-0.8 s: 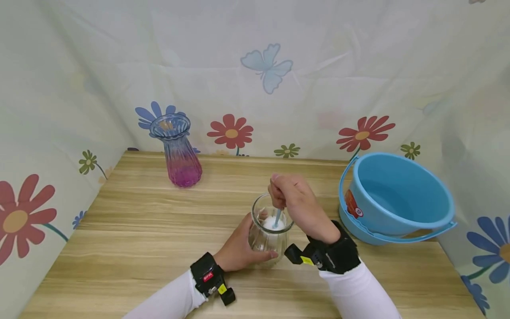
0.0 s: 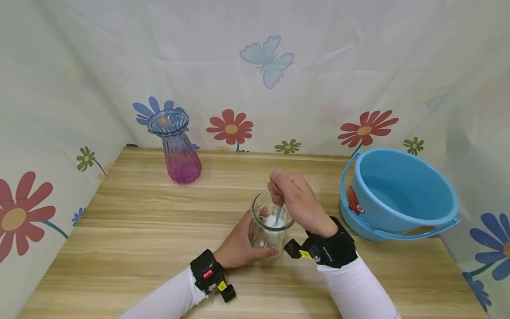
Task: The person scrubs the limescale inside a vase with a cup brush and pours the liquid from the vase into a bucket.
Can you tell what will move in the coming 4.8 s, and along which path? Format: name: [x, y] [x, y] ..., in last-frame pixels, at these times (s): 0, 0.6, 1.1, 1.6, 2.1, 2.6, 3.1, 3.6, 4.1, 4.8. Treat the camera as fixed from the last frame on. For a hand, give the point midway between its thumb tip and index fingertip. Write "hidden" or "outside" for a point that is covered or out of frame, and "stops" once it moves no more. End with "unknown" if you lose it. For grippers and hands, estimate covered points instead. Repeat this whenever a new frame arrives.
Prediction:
right hand: [281, 186] [287, 184] [295, 177] [297, 172] [288, 180] [285, 182] [283, 183] [291, 179] [310, 168] [292, 175]

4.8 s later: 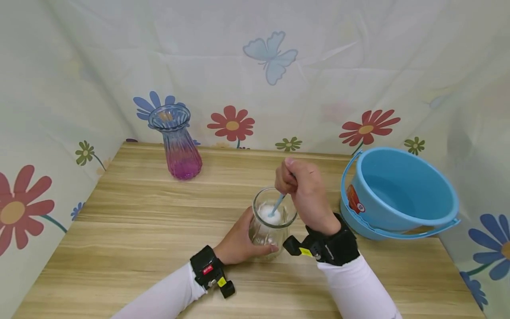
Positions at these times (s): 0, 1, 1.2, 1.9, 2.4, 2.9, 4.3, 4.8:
cup brush with white sponge head and light blue handle: [276, 207] [269, 212] [270, 212] [276, 207] [276, 207] [267, 216] [269, 219] [276, 219]
right hand: [295, 173] [277, 181] [281, 181] [307, 170] [307, 168] [283, 179] [277, 186] [278, 187]

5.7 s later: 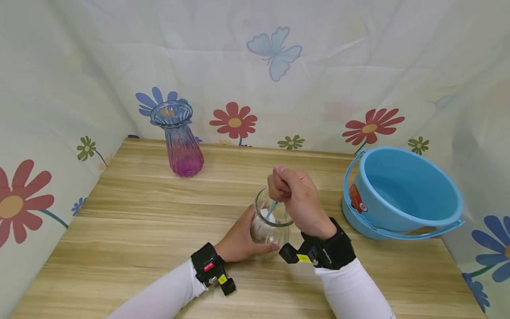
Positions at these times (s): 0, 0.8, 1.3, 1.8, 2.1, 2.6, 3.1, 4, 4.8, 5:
cup brush with white sponge head and light blue handle: [269, 214] [276, 216] [280, 219] [273, 213] [266, 215] [271, 221] [279, 215] [267, 216] [279, 218] [279, 216]
right hand: [287, 179] [300, 181] [287, 184] [278, 185] [274, 188] [278, 191] [283, 186] [276, 188] [283, 184] [283, 184]

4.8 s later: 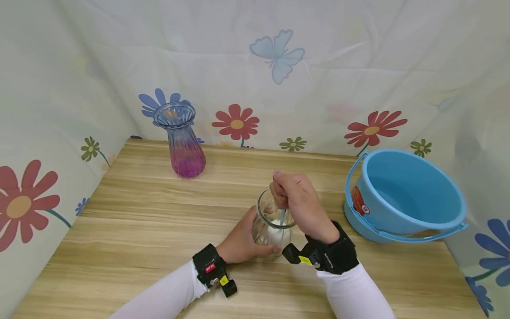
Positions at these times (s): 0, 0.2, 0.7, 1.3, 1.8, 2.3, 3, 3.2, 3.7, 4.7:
cup brush with white sponge head and light blue handle: [281, 220] [281, 217] [272, 214] [273, 218] [279, 221] [282, 216] [274, 214] [274, 214] [279, 220] [280, 214]

